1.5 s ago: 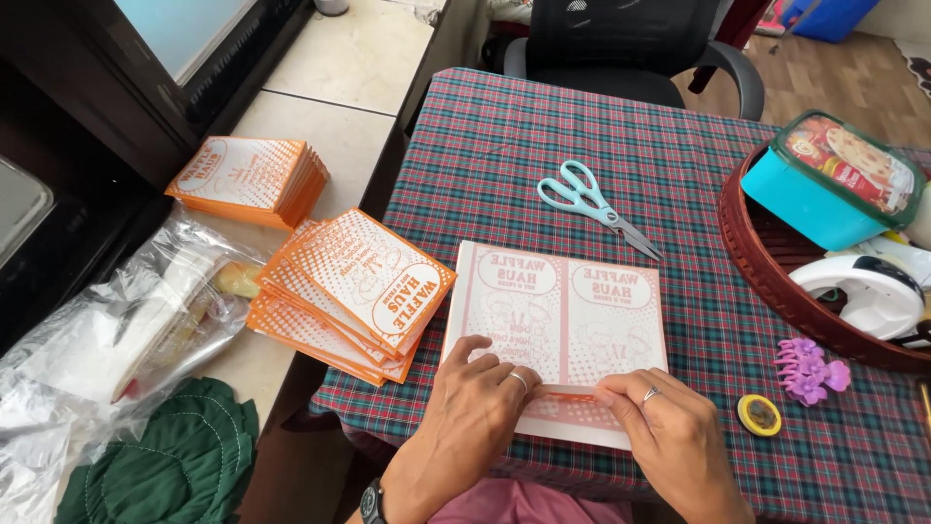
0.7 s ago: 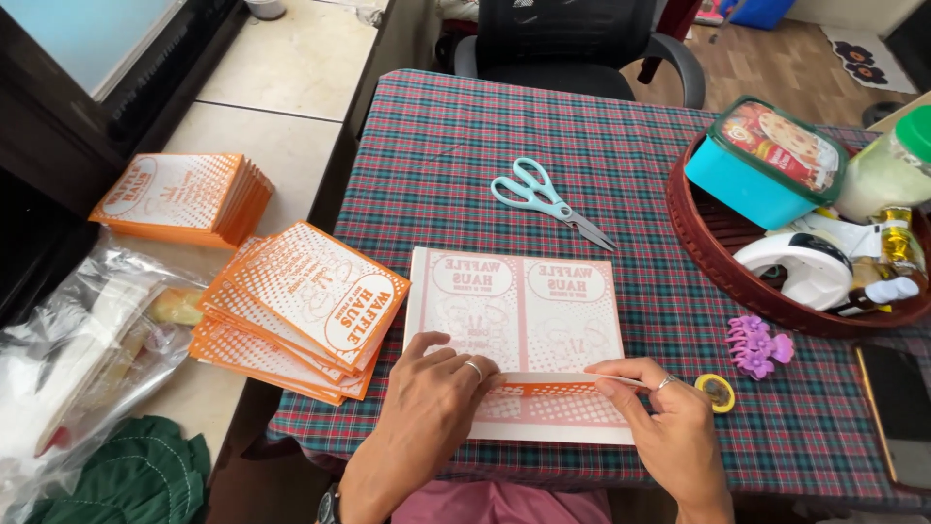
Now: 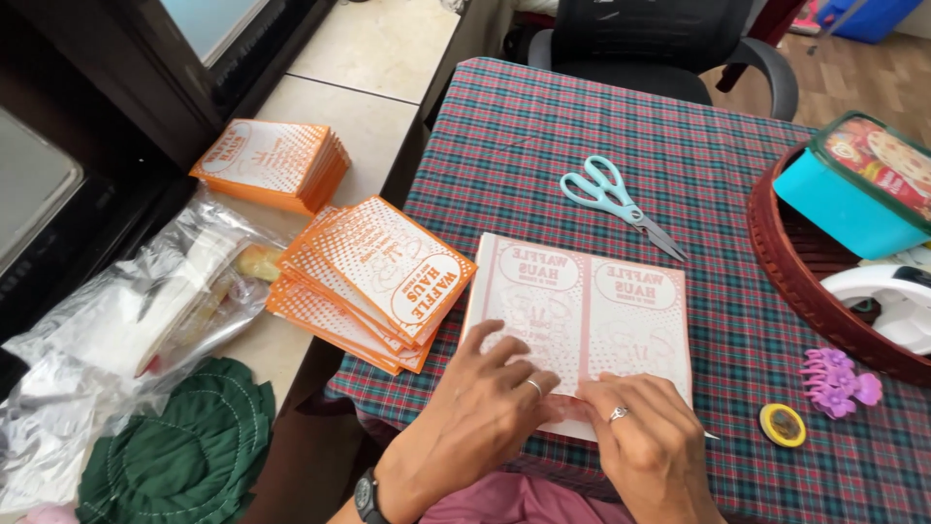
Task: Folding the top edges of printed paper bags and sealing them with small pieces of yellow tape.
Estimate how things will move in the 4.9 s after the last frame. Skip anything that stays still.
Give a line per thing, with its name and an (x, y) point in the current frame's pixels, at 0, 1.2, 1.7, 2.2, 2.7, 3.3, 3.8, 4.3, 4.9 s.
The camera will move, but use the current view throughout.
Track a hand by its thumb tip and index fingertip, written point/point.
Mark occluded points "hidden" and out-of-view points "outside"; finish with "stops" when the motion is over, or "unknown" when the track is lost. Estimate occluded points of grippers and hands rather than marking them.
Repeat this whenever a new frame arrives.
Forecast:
pale printed Waffle Haus paper bag sheet: (585, 329) (573, 318) (574, 318) (576, 321) (575, 331) (586, 323) (635, 343) (664, 339) (626, 344)
left hand: (570, 408)/(551, 385) (471, 355)/(479, 337) (473, 363)/(487, 337) (483, 373)/(505, 355) (472, 391)/(491, 392) (440, 330)/(460, 374) (513, 344)/(532, 352) (546, 345)/(554, 312) (548, 335)/(544, 333)
right hand: (587, 393)/(578, 391) (582, 398)/(586, 389) (580, 396)/(585, 390) (587, 400)/(581, 386) (577, 414)/(572, 408) (633, 387)/(619, 389) (701, 409)/(785, 316) (677, 375)/(701, 371) (674, 369)/(690, 366)

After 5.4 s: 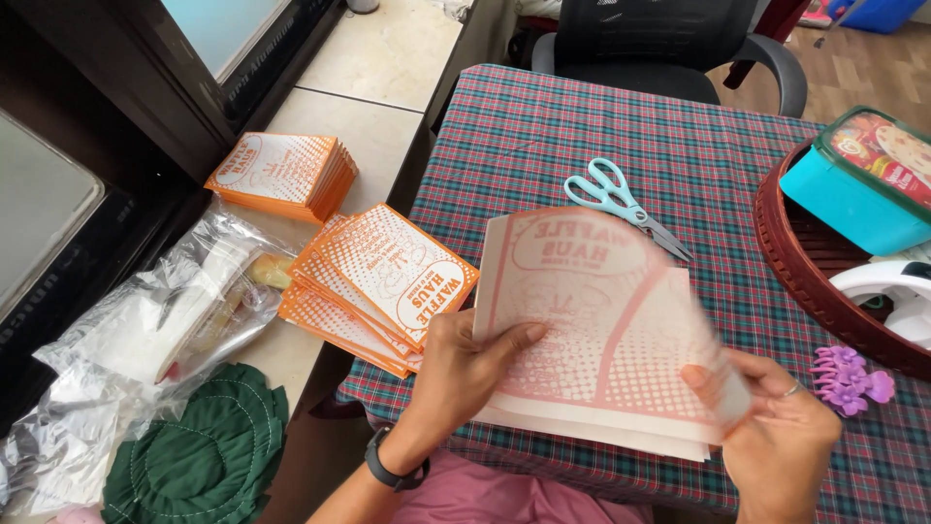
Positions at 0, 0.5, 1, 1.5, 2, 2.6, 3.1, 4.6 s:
pale printed Waffle Haus paper bag sheet: (611, 323) (608, 319) (588, 333) (583, 332) (581, 330) (577, 324) stops
left hand: (540, 330)/(509, 361) (550, 414)/(555, 394) (530, 400)/(540, 393) (542, 413)/(544, 402) (480, 397)/(472, 384) (478, 394)/(471, 386) (475, 383)/(471, 384) (476, 375)/(462, 385)
right hand: (691, 375)/(721, 352) (675, 375)/(682, 347) (685, 386)/(684, 388) (573, 408)/(574, 408) (565, 411)/(571, 411) (569, 411)/(570, 407) (573, 402)/(575, 399) (578, 408)/(583, 404)

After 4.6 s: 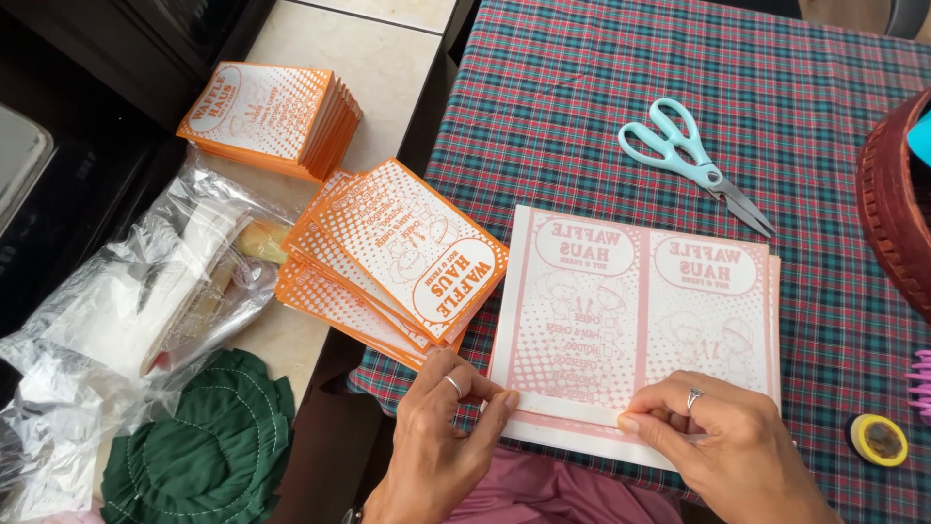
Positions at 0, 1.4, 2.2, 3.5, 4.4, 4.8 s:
small yellow tape roll: (879, 440) (879, 440) (879, 440) (711, 452) (759, 462) (699, 461)
left hand: (508, 390)/(492, 402) (580, 459)/(632, 425) (569, 446)/(649, 429) (571, 458)/(643, 425) (580, 465)/(641, 429) (585, 463)/(636, 434)
right hand: (627, 424)/(633, 420) (674, 436)/(676, 429) (704, 439)/(719, 446) (696, 469)/(700, 448) (741, 478)/(750, 460) (677, 473)/(690, 452)

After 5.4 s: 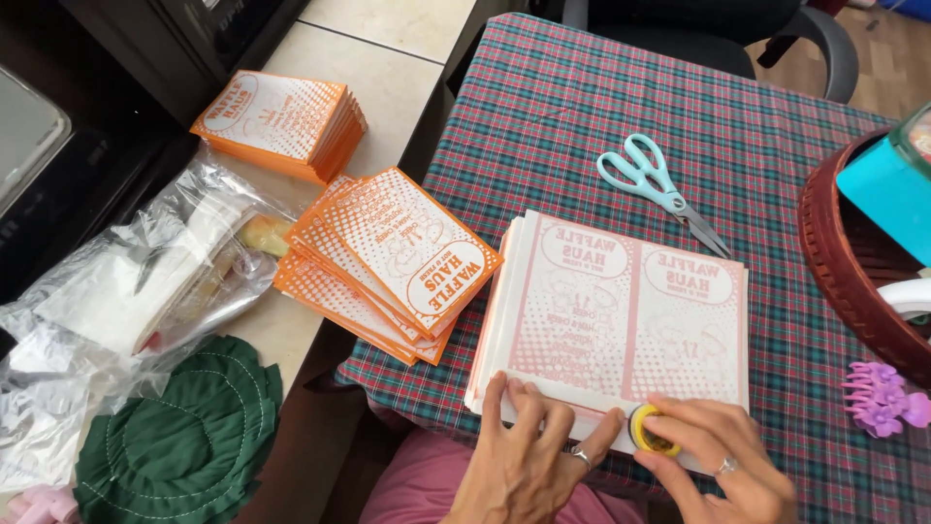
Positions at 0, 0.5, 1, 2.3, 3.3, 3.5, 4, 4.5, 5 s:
pale printed Waffle Haus paper bag sheet: (630, 323) (630, 332) (636, 335) (634, 321) (639, 330) (642, 327) (602, 320) (616, 301) (620, 307)
small yellow tape roll: (655, 428) (613, 426) (564, 405) hidden hidden hidden hidden (458, 381) (458, 381)
left hand: (578, 443)/(618, 409) (549, 451)/(577, 401) (595, 450)/(585, 398) (461, 396)/(469, 372) (525, 396)/(500, 412) (560, 404)/(536, 419) (553, 403)/(574, 384) (622, 404)/(626, 392) (678, 446)/(644, 418)
right hand: (637, 446)/(643, 418) (599, 450)/(610, 405) (618, 440)/(619, 411) (620, 426)/(614, 411) (613, 433)/(614, 413) (607, 412)/(621, 396) (677, 416)/(669, 403) (709, 437)/(713, 422) (699, 438)/(699, 432)

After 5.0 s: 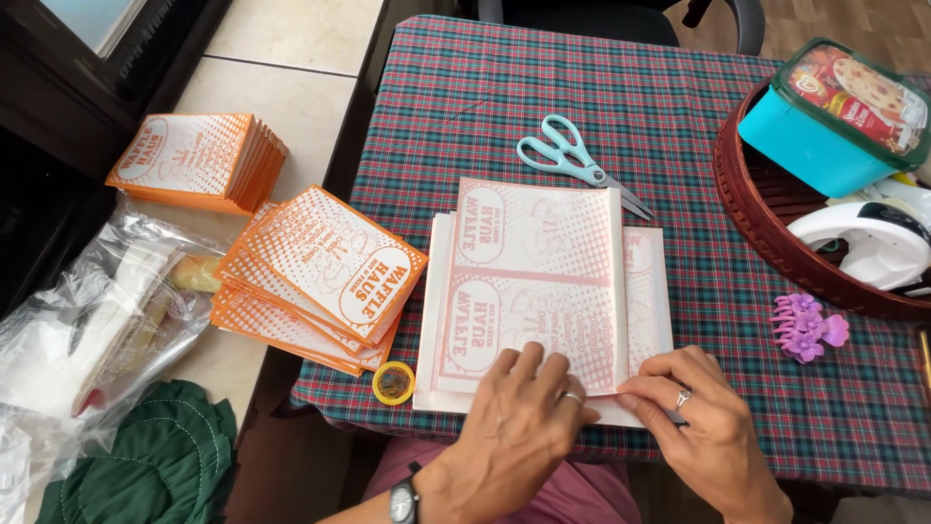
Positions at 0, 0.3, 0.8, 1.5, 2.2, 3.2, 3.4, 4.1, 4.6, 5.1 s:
left hand: (601, 406)/(569, 385) (580, 382)/(582, 392) (596, 379)/(574, 376) (592, 374)/(570, 379) (592, 387)/(578, 379) (537, 375)/(512, 378) (500, 377)/(476, 371) (460, 369)/(443, 375) (463, 370)/(431, 377) (474, 415)/(485, 377)
right hand: (622, 395)/(621, 390) (628, 401)/(621, 375) (630, 388)/(634, 391) (626, 388)/(635, 392) (638, 423)/(617, 411) (585, 426)/(574, 392) (583, 428)/(574, 392) (584, 424)/(574, 388) (584, 419)/(574, 388) (595, 422)/(571, 390)

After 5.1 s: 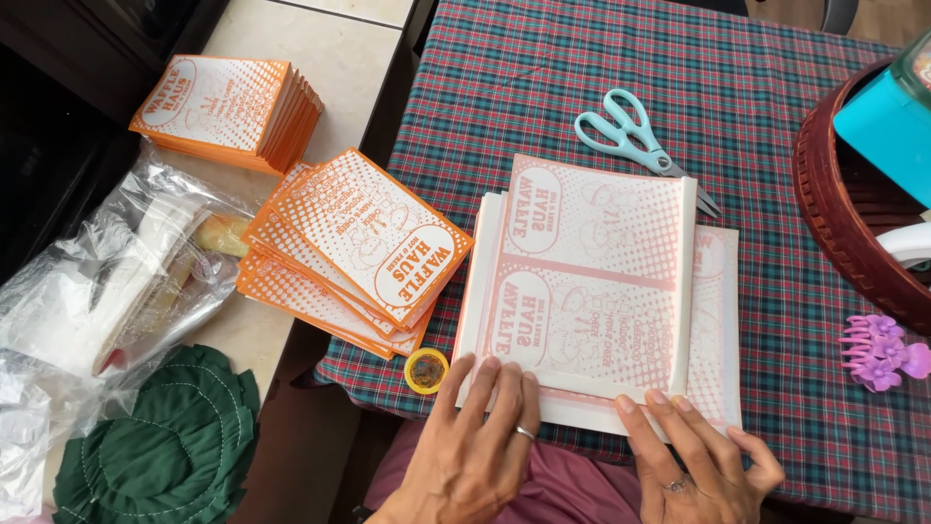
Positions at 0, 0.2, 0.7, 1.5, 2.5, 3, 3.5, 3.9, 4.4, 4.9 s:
small yellow tape roll: (426, 371) (426, 371) (434, 373) (481, 378) (458, 354) (411, 349) (438, 346) (623, 405) (680, 411) (741, 411)
left hand: (523, 420)/(535, 378) (539, 436)/(577, 392) (464, 393)/(455, 374) (505, 422)/(507, 397) (471, 384)/(472, 343) (434, 367)/(436, 328) (451, 371)/(462, 334) (629, 439)/(655, 390) (608, 449)/(577, 388) (602, 448)/(567, 390)
right hand: (651, 438)/(625, 399) (643, 439)/(611, 400) (634, 421)/(614, 399) (632, 434)/(616, 401) (686, 452)/(680, 410) (704, 466)/(677, 408) (703, 457)/(672, 406) (666, 470)/(655, 414) (656, 419)/(679, 411) (720, 404)/(732, 401)

